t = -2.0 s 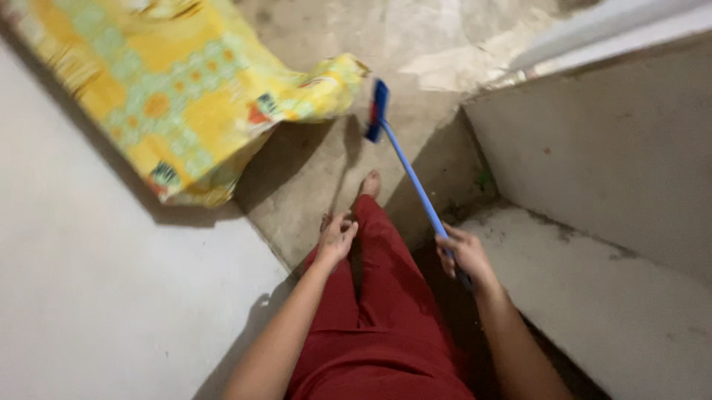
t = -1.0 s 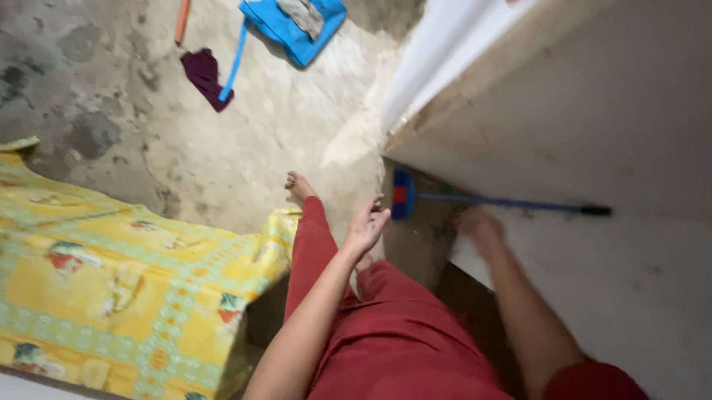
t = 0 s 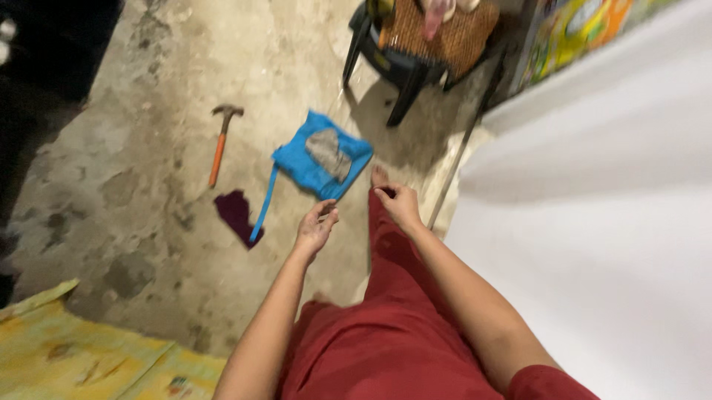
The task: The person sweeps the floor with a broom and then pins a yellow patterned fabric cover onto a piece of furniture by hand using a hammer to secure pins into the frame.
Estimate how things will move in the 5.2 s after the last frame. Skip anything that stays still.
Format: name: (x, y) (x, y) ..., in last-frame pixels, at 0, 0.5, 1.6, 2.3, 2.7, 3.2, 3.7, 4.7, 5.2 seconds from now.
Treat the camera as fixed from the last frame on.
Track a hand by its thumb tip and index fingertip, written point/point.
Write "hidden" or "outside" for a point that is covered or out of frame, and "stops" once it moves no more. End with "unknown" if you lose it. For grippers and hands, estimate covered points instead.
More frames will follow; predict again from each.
yellow patterned fabric cover: (83, 361) (83, 361) (83, 361) (83, 361) (83, 361) (83, 361) (83, 361) (83, 361) outside
bunch of small metal pins: hidden hidden hidden (328, 254) (294, 381) outside outside outside outside
left hand: (336, 213)/(333, 202) (381, 124)/(374, 121) (370, 135)/(363, 134) (320, 255)/(329, 245) outside/(287, 393) outside outside outside outside
right hand: (377, 191)/(378, 187) (399, 56)/(400, 46) (396, 46)/(394, 43) (326, 252)/(325, 248) (297, 384)/(295, 385) outside outside outside outside

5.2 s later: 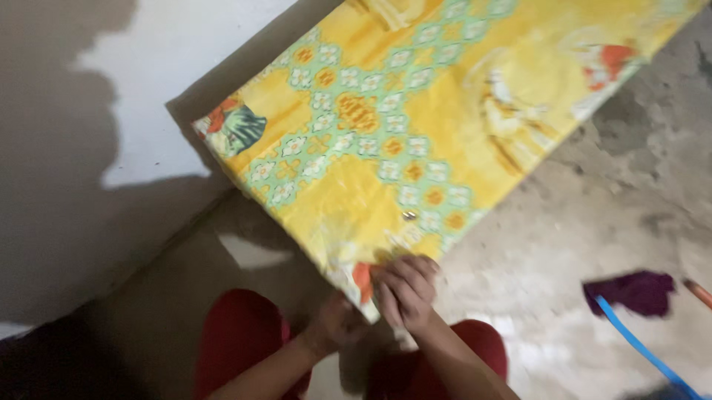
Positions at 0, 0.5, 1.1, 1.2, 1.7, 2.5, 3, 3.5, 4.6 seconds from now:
yellow patterned fabric cover: (412, 128) (363, 134) (361, 114) (364, 123) (439, 94) (401, 57) (394, 35) (410, 48) (479, 111)
left hand: (375, 326)/(367, 292) (387, 307)/(383, 283) (331, 234)/(338, 219) (327, 221)/(332, 201) (337, 161)/(337, 145) (309, 161)/(317, 151) (314, 168)/(323, 163) (312, 161)/(321, 162) (334, 151)/(329, 139)
right hand: (382, 276)/(379, 276) (385, 309)/(380, 272) (354, 321)/(347, 321) (352, 299)/(343, 290) (349, 218)/(341, 196) (322, 332)/(316, 326) (420, 224)/(421, 212) (468, 269)/(467, 268) (329, 183)/(332, 180)

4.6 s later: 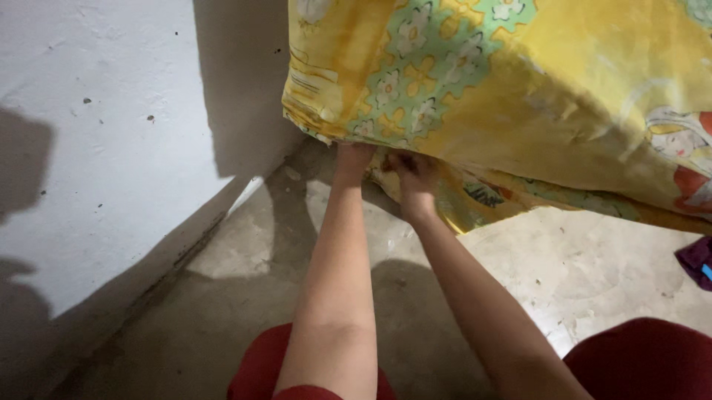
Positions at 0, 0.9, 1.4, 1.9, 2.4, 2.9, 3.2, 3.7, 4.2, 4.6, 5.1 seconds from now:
yellow patterned fabric cover: (501, 94) (498, 91) (495, 88) (487, 87) (488, 87) (494, 82) (501, 83) (500, 85) (499, 82) stops
left hand: (379, 131)/(371, 115) (373, 134)/(367, 126) (372, 133)/(368, 139) (365, 133)/(367, 130) (336, 122)/(351, 115) (371, 135)/(371, 127) (375, 137)/(372, 128) (369, 144)/(364, 135) (372, 137)/(366, 125) (368, 144)/(360, 132) (367, 144)/(358, 130)
right hand: (394, 157)/(395, 155) (378, 165)/(376, 157) (394, 151)/(402, 146) (399, 160)/(399, 150) (394, 148)/(396, 144) (391, 137)/(404, 128) (393, 139)/(409, 129) (387, 129)/(412, 119) (383, 144)/(400, 135) (386, 135)/(406, 124) (381, 133)/(403, 122)

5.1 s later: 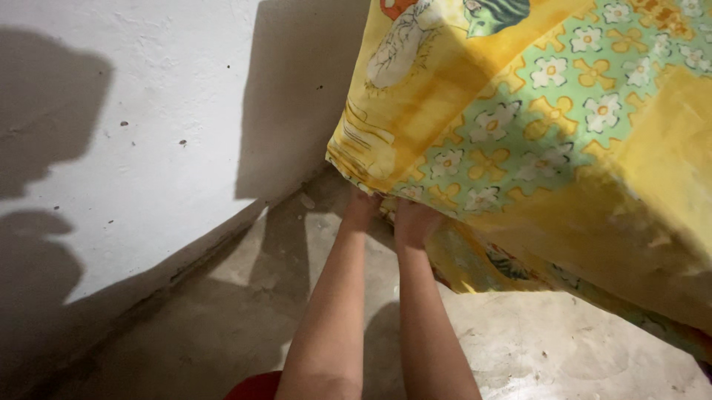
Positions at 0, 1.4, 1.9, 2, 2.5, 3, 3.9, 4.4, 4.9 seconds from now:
yellow patterned fabric cover: (534, 144) (534, 137) (533, 138) (534, 135) (529, 136) (530, 136) (534, 139) (469, 133) (469, 133)
left hand: (387, 183)/(381, 168) (395, 188)/(391, 189) (393, 184)/(390, 175) (394, 185)/(390, 171) (395, 181)/(388, 166) (397, 185)/(392, 169) (387, 186)/(392, 173) (383, 196)/(382, 210) (700, 359)/(683, 343)
right hand: (407, 180)/(432, 173) (410, 189)/(428, 180) (410, 193)/(433, 180) (411, 191)/(431, 178) (409, 188)/(433, 172) (408, 188)/(434, 175) (409, 195)/(423, 185) (409, 288)/(401, 263) outside

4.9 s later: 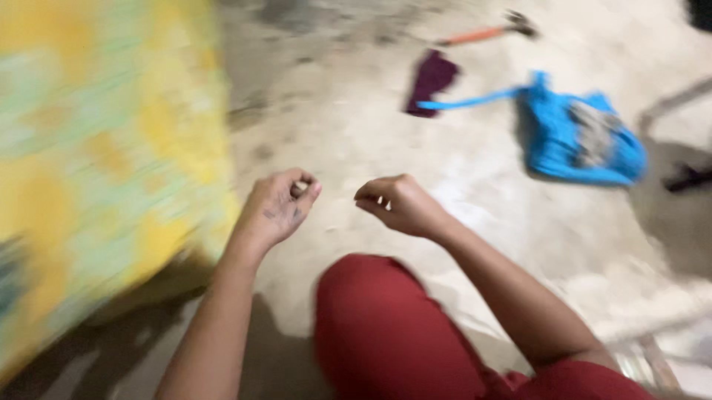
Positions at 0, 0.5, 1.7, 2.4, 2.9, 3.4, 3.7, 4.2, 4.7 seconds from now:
claw hammer with orange handle: (487, 32) (487, 32) (499, 35) (457, 50) (354, 146) (352, 172) (342, 185) (318, 289) (205, 343)
yellow patterned fabric cover: (106, 156) (106, 156) (106, 156) (106, 156) (106, 156) (106, 156) (106, 156) (106, 156) (137, 161)
left hand: (314, 190)/(309, 185) (433, 159)/(429, 146) (464, 62)/(458, 47) (429, 109)/(426, 108) (350, 230)/(341, 223) (355, 263)/(339, 244) (373, 288)/(353, 262) (131, 313)/(125, 313) (43, 309)/(45, 291)
right hand: (359, 206)/(357, 201) (462, 148)/(465, 142) (458, 129)/(465, 121) (453, 129)/(461, 120) (393, 165)/(376, 153) (323, 171)/(346, 182) (315, 177)/(345, 194) (314, 309)/(320, 295) (205, 367)/(227, 338)

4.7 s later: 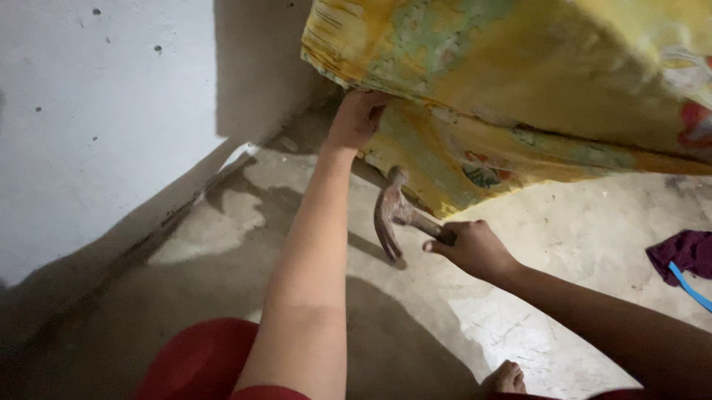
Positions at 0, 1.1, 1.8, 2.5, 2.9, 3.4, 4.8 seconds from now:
claw hammer with orange handle: (447, 234) (419, 172) (431, 176) (439, 180) (427, 163) (415, 169) (598, 216)
yellow patterned fabric cover: (512, 83) (506, 82) (496, 78) (495, 81) (502, 85) (506, 85) (550, 94)
left hand: (379, 105)/(395, 97) (362, 98)/(366, 79) (359, 96)/(366, 94) (365, 97)/(368, 93) (356, 89)/(357, 99) (362, 93)/(370, 81) outside/(703, 281)
right hand: (425, 248)/(447, 247) (399, 170)/(420, 171) (402, 174)/(426, 184) (402, 170)/(421, 162) (401, 159)/(422, 156) (397, 167)/(418, 177) (545, 224)/(553, 216)

